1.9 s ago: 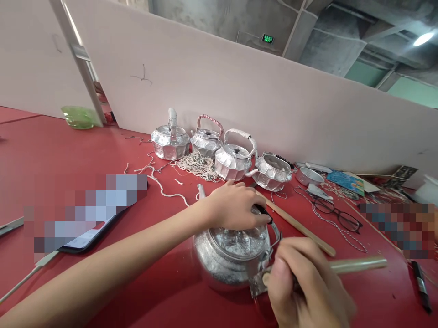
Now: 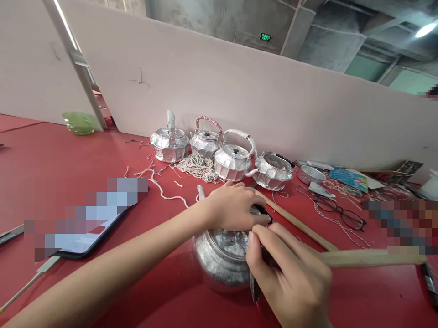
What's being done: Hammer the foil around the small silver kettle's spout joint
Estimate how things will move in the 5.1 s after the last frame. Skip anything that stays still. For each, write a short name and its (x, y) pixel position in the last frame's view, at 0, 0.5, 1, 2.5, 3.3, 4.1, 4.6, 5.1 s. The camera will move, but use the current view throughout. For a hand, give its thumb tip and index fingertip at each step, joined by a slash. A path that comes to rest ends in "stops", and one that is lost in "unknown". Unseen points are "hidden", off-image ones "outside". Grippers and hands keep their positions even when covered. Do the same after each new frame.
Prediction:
hammer with wooden handle: (322, 260) (363, 247) (407, 233) (301, 290) (301, 290) (296, 285) (293, 285) (289, 285)

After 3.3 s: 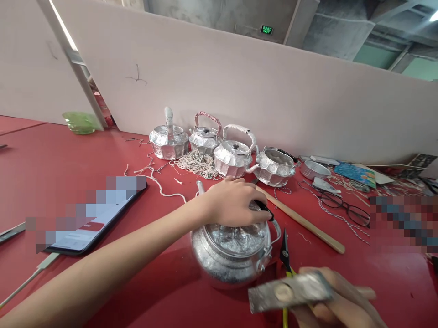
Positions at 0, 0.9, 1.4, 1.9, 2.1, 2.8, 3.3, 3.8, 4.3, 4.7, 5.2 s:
hammer with wooden handle: (301, 291) (296, 284) (292, 284) (288, 285) (306, 302) (306, 292) (295, 277) (306, 284) (298, 261) (296, 267) (300, 270)

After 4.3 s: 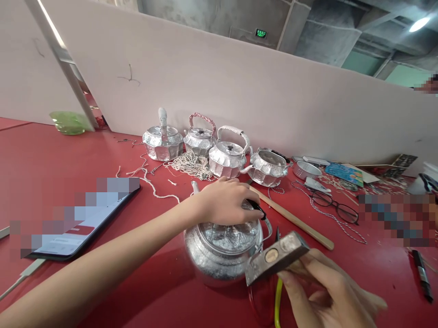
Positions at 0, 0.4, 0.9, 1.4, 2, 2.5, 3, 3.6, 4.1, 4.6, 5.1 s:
hammer with wooden handle: (287, 257) (285, 263) (289, 266) (293, 271) (298, 216) (275, 243) (276, 250) (277, 254) (281, 258) (277, 254) (278, 249)
right hand: (280, 259)/(293, 254) (279, 257)/(290, 254) (280, 261)/(291, 256) (278, 267)/(291, 257) (295, 239)/(292, 218) (258, 233)/(271, 228) (262, 244)/(269, 229) (261, 252)/(265, 228) (262, 252)/(265, 228) (273, 269)/(279, 238) (262, 244)/(270, 223)

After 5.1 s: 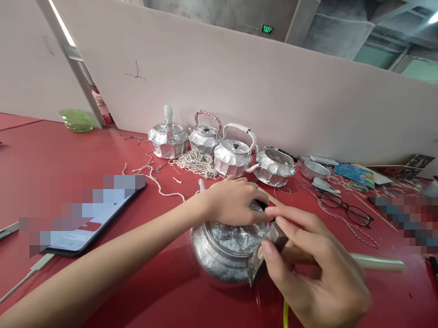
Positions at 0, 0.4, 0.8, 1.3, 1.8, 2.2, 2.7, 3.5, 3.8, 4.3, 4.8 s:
hammer with wooden handle: (294, 254) (295, 251) (294, 259) (309, 235) (296, 250) (289, 255) (291, 252) (304, 254) (293, 250) (295, 252) (296, 261)
right hand: (275, 247)/(285, 225) (276, 240)/(282, 223) (270, 241)/(276, 223) (312, 229)/(329, 208) (275, 242)/(280, 223) (267, 244)/(274, 227) (271, 244)/(276, 227) (288, 257)/(292, 228) (270, 251)/(277, 229) (277, 242)/(286, 227) (277, 246)/(286, 233)

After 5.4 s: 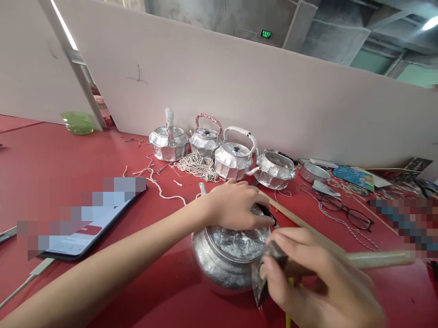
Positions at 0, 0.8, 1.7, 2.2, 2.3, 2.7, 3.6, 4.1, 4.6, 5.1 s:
hammer with wooden handle: (298, 268) (297, 263) (311, 253) (306, 254) (306, 257) (323, 264) (288, 262) (292, 263) (297, 263) (299, 266)
round silver kettle with black handle: (231, 252) (232, 252) (234, 243) stops
left hand: (276, 221)/(270, 213) (276, 221)/(271, 213) (282, 184)/(282, 190) unknown
right hand: (278, 250)/(286, 241) (274, 252)/(281, 242) (321, 233)/(338, 221) (314, 236)/(319, 221) (303, 234)/(310, 221) (297, 242)/(298, 234) (282, 240)/(288, 232) (286, 242)/(293, 229) (281, 241)/(291, 233) (280, 240)/(289, 233)

